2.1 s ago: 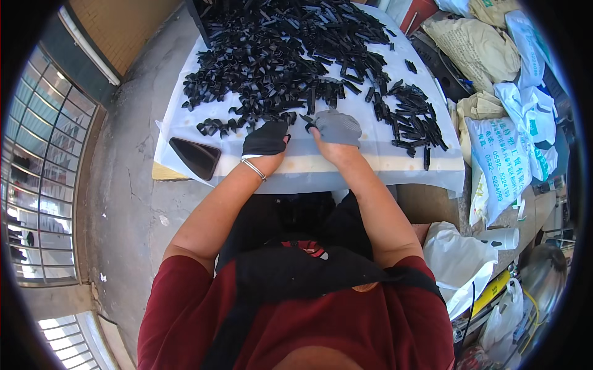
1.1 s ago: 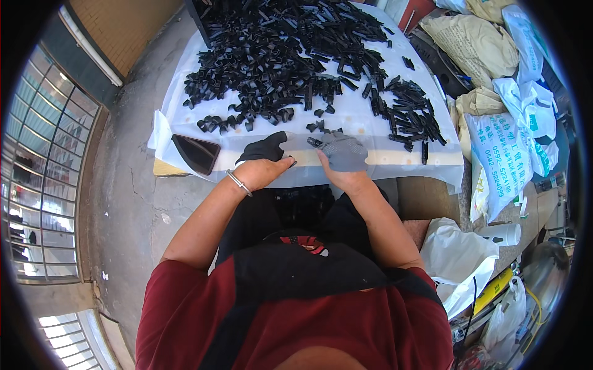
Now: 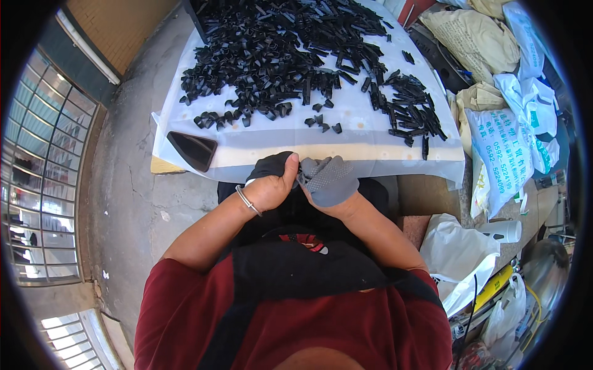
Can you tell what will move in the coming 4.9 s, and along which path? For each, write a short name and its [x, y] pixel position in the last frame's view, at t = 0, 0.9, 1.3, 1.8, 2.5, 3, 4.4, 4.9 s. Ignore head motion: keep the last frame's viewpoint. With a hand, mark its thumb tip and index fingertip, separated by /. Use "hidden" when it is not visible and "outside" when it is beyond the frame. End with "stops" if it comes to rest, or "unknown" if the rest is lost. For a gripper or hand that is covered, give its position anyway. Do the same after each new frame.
long black plastic clip: hidden [307, 100] [356, 121] [356, 127] [301, 170] [306, 172] hidden hidden
long black plastic clip: hidden hidden hidden hidden [335, 140] [335, 140] [324, 149] [296, 189]
left hand: [300, 159]/[296, 164] [296, 136]/[299, 133] [280, 132]/[286, 125] [261, 111]/[265, 105] [291, 169]/[296, 166] [289, 155]/[290, 163] [241, 140]/[238, 129] [290, 190]/[302, 160]
right hand: [300, 177]/[307, 168] [316, 109]/[318, 101] [356, 121]/[360, 120] [358, 128]/[363, 126] [294, 177]/[299, 167] [310, 180]/[313, 169] [330, 159]/[330, 143] [295, 196]/[295, 184]

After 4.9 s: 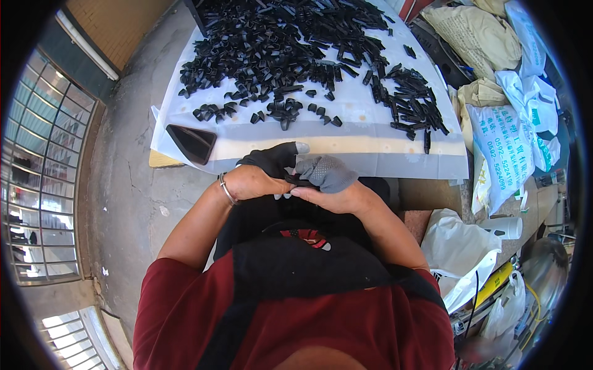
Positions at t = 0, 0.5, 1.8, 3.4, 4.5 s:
long black plastic clip: [298, 181] [309, 168] hidden hidden hidden
long black plastic clip: hidden hidden [286, 129] [301, 167] hidden
left hand: [292, 183]/[304, 152] [277, 149]/[285, 157] [259, 127]/[259, 117] [272, 151]/[282, 162] [286, 158]/[285, 169]
right hand: [297, 189]/[297, 176] [307, 177]/[311, 162] [299, 136]/[302, 129] [293, 179]/[295, 164] [292, 184]/[292, 169]

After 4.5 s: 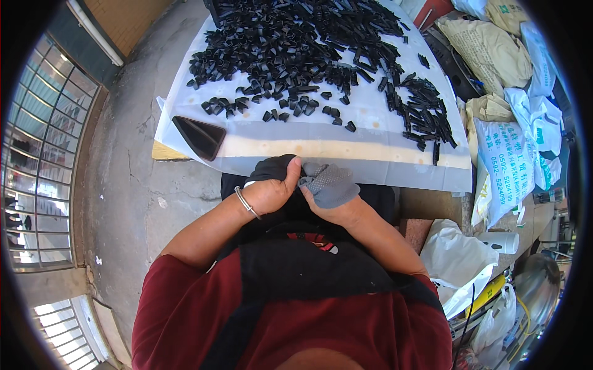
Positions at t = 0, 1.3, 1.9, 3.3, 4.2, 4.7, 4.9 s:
long black plastic clip: hidden hidden hidden hidden [336, 126] [307, 182] [308, 168]
left hand: [297, 160]/[295, 170] [296, 152]/[295, 155] [289, 148]/[293, 159] [275, 123]/[274, 117] [289, 153]/[298, 151] [307, 184]/[310, 179] [306, 162]/[306, 166]
right hand: [301, 186]/[302, 171] [300, 170]/[306, 159] [312, 175]/[318, 164] [343, 81]/[350, 81] [343, 136]/[337, 125] [311, 189]/[308, 172] [309, 181]/[313, 168]

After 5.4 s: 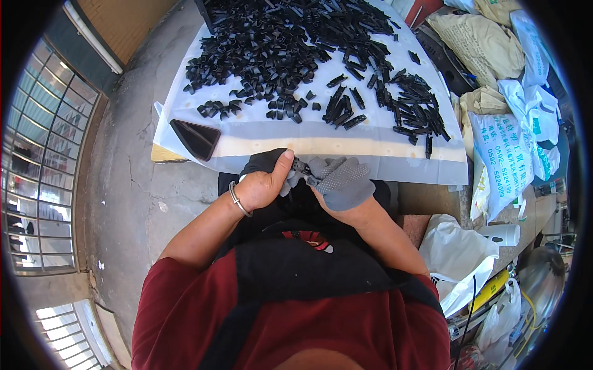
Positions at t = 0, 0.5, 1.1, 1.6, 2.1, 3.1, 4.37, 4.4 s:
long black plastic clip: [355, 121] [355, 121] [344, 132] [299, 156] [303, 159] [301, 165] hidden hidden
left hand: [291, 153]/[291, 168] [273, 139]/[263, 130] [268, 124]/[267, 111] [292, 156]/[301, 152] [294, 146]/[311, 157] [288, 146]/[292, 160] [274, 120]/[273, 110] [273, 120]/[272, 109]
right hand: [312, 178]/[312, 166] [328, 154]/[332, 147] [344, 140]/[347, 131] [304, 167]/[310, 153] [300, 169]/[302, 161] [303, 181]/[307, 170] [343, 135]/[348, 125] [345, 135]/[349, 125]

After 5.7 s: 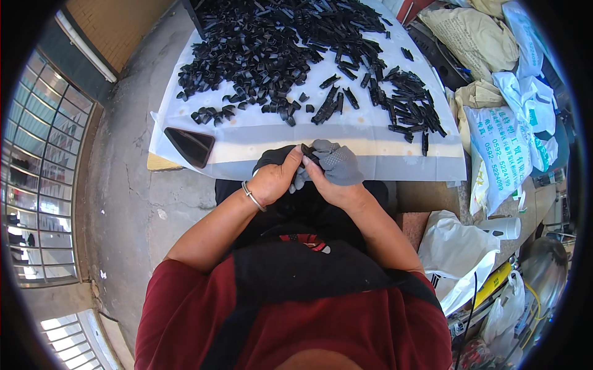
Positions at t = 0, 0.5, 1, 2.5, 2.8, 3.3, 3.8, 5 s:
long black plastic clip: [309, 154] [306, 167] hidden hidden hidden hidden hidden hidden
small black plastic cap: hidden hidden hidden [279, 141] [277, 150] [275, 154] [283, 162] [294, 175]
long black plastic clip: hidden hidden hidden hidden hidden hidden [293, 164] [301, 178]
left hand: [299, 153]/[299, 160] [296, 147]/[298, 152] [284, 126]/[278, 121] [277, 140]/[273, 130] [274, 149]/[265, 133] [273, 154]/[264, 135] [283, 159]/[286, 156] [288, 162]/[285, 171]
right hand: [307, 163]/[310, 155] [313, 173]/[317, 163] [321, 135]/[325, 124] [316, 130]/[314, 122] [314, 134]/[312, 130] [308, 123]/[305, 116] [291, 176]/[294, 162] [301, 183]/[301, 172]

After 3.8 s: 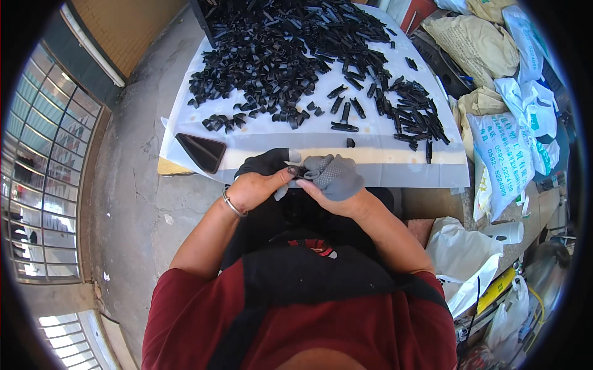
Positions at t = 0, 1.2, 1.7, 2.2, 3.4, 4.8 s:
small black plastic cap: [293, 170] [303, 183] hidden hidden hidden hidden
long black plastic clip: [302, 172] [309, 185] hidden hidden hidden hidden
long black plastic clip: [345, 127] [345, 127] [345, 127] [344, 128] [310, 158] hidden
small black plastic cap: [350, 142] [350, 142] [350, 142] [366, 139] hidden hidden
long black plastic clip: [346, 112] [346, 112] [346, 112] [346, 112] [346, 112] [335, 105]
left hand: [292, 167]/[295, 164] [298, 170]/[294, 179] [308, 177]/[298, 178] [342, 146]/[343, 139] [306, 169]/[314, 169] [293, 130]/[290, 118]
right hand: [300, 184]/[303, 171] [310, 190]/[310, 180] [315, 192]/[317, 180] [366, 143]/[367, 138] [313, 176]/[315, 164] [337, 121]/[342, 118]

